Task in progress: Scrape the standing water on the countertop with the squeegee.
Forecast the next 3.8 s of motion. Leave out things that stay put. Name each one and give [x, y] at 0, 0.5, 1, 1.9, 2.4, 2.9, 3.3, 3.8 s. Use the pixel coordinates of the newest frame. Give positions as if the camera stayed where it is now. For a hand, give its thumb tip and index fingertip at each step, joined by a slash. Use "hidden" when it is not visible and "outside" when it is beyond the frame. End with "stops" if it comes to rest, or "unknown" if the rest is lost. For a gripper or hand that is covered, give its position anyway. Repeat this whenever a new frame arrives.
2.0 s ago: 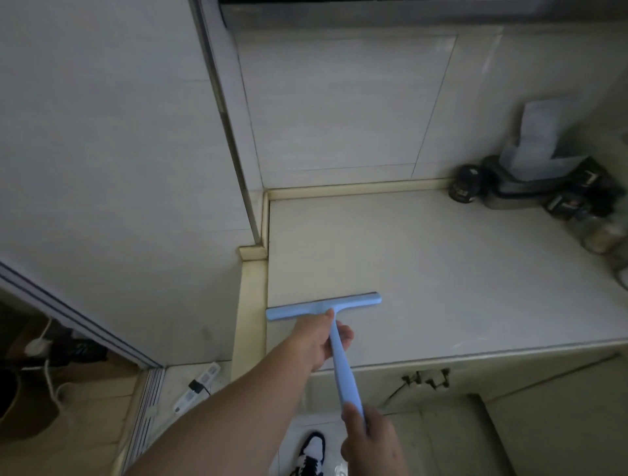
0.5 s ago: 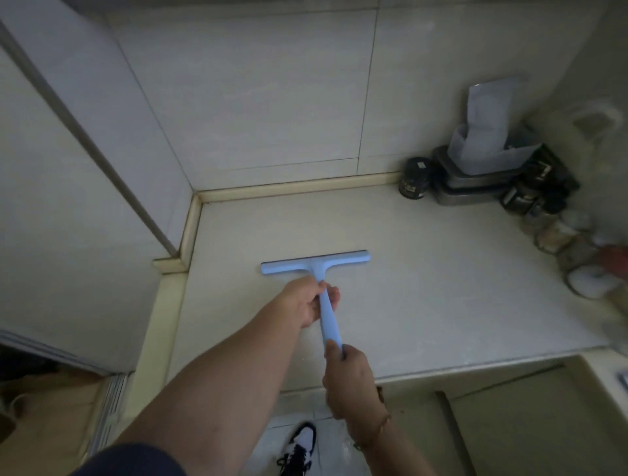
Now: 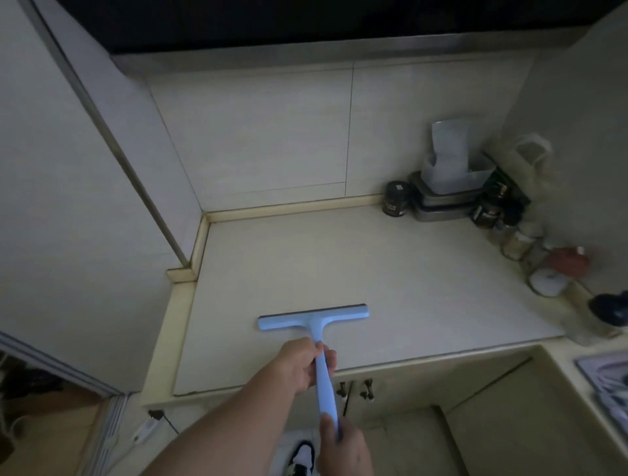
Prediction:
light blue squeegee: [317, 333] [334, 247] [348, 206] [387, 310] [405, 288] [420, 222] [422, 230] [464, 300]
left hand: [321, 348]/[329, 350] [339, 258]/[342, 258] [353, 216]/[355, 215] [393, 325]/[400, 325] [411, 299]/[417, 302] [425, 231]/[427, 233] [426, 243]/[430, 246] [471, 316]/[479, 320]
right hand: [346, 443]/[344, 460] [345, 289]/[342, 309] [363, 234]/[357, 249] [411, 379]/[409, 408] [432, 353]/[427, 370] [444, 252]/[436, 267] [448, 268]/[442, 284] [504, 365]/[506, 389]

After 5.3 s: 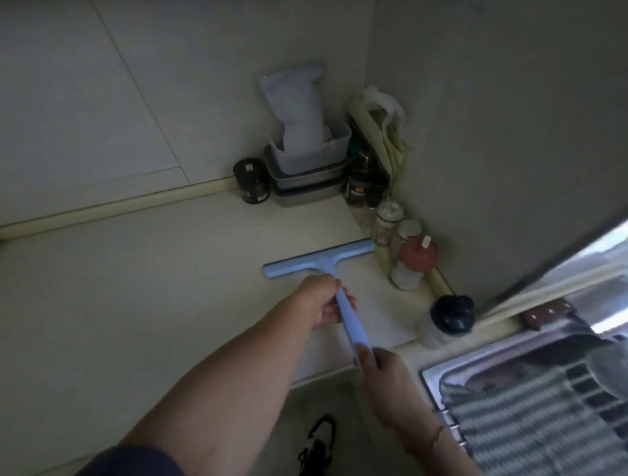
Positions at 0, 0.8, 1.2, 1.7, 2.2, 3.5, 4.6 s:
light blue squeegee: [332, 272] [234, 313] [35, 287] outside outside [169, 232] [176, 231]
left hand: [340, 285]/[348, 294] [256, 324]/[259, 330] [65, 289]/[69, 295] [20, 247]/[39, 248] [17, 247]/[27, 245] [194, 225]/[200, 227] [200, 223]/[214, 230]
right hand: [358, 343]/[358, 369] [297, 413]/[315, 403] [89, 356]/[100, 334] [36, 247]/[65, 239] [49, 238]/[66, 230] [226, 232]/[238, 232] [220, 231]/[243, 236]

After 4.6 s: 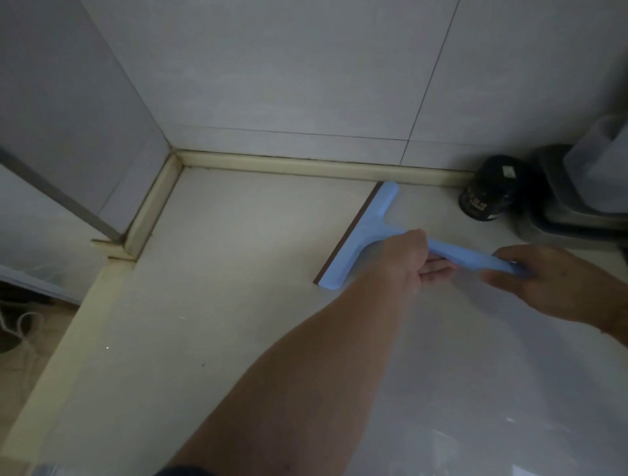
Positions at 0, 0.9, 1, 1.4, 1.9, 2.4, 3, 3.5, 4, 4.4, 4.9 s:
light blue squeegee: [387, 233] [460, 264] [463, 267] [460, 308] [425, 365] [400, 351] [386, 361] [353, 358] [296, 356] [264, 366] [202, 369]
left hand: [424, 235]/[429, 245] [499, 275]/[504, 291] [495, 280]/[501, 297] [481, 325]/[484, 350] [426, 367]/[425, 412] [405, 361]/[392, 409] [318, 462]/[313, 467] [269, 426]/[263, 429] [204, 426]/[200, 435] [163, 445]/[158, 457] [85, 458]/[89, 469]
right hand: [476, 268]/[493, 281] [542, 332]/[573, 358] [539, 342]/[566, 369] [488, 414]/[512, 449] [367, 449]/outside [411, 337]/[395, 369] [408, 338]/[396, 362] [381, 340]/[367, 355] [330, 338]/[311, 355] [300, 346]/[279, 367] [242, 351]/[218, 374]

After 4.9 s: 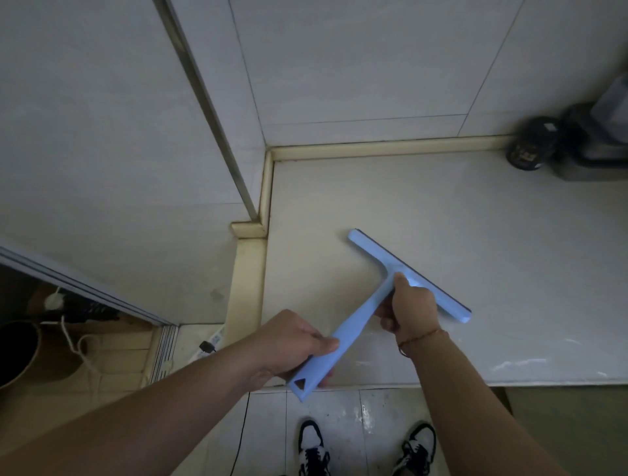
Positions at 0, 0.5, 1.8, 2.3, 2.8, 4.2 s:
light blue squeegee: [388, 284] [357, 291] [332, 335] [334, 354] [424, 318] [541, 350]
left hand: [338, 344]/[332, 358] [310, 357]/[308, 377] [357, 459]/[354, 468] unknown
right hand: [398, 277]/[387, 294] [369, 281]/[358, 301] [336, 313]/[346, 356] [338, 336]/[350, 384] [426, 302]/[449, 350] [526, 325]/[552, 378]

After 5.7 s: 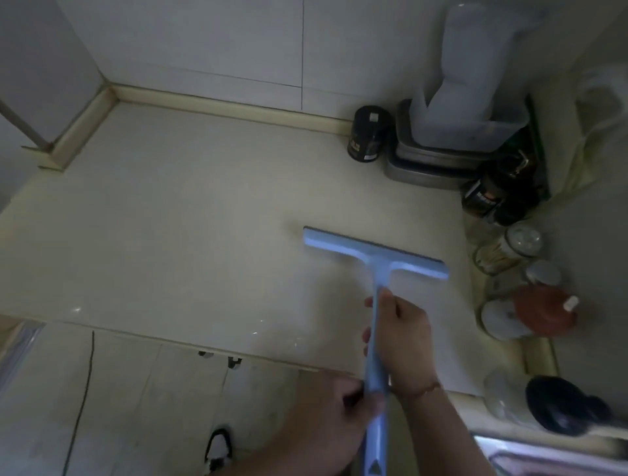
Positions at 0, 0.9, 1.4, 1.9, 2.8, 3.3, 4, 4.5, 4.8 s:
light blue squeegee: [381, 280] [408, 245] [403, 347] [409, 354] [400, 313] outside hidden hidden hidden
left hand: [386, 391]/[370, 424] [435, 329]/[430, 340] outside outside [402, 325]/[413, 328] outside unknown
right hand: [385, 285]/[362, 309] [417, 245]/[415, 263] [414, 351]/[409, 374] [417, 371]/[410, 410] [365, 437]/[361, 460] outside unknown

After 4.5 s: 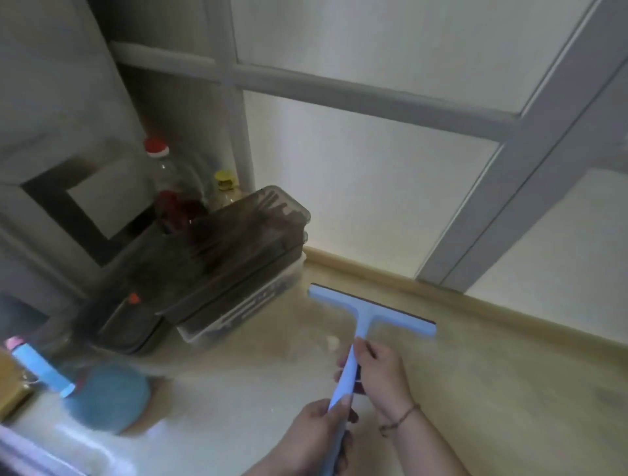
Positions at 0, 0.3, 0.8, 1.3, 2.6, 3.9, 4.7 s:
light blue squeegee: [361, 332] [362, 306] [360, 296] [344, 349] [231, 435] outside [433, 326]
left hand: [353, 401]/[355, 424] [350, 356]/[355, 384] [344, 338]/[351, 375] [322, 404]/[329, 452] outside outside [428, 370]/[445, 402]
right hand: [357, 343]/[346, 360] [358, 310]/[347, 327] [354, 298]/[345, 317] [335, 349]/[332, 369] [240, 424]/[230, 454] outside [424, 322]/[414, 338]

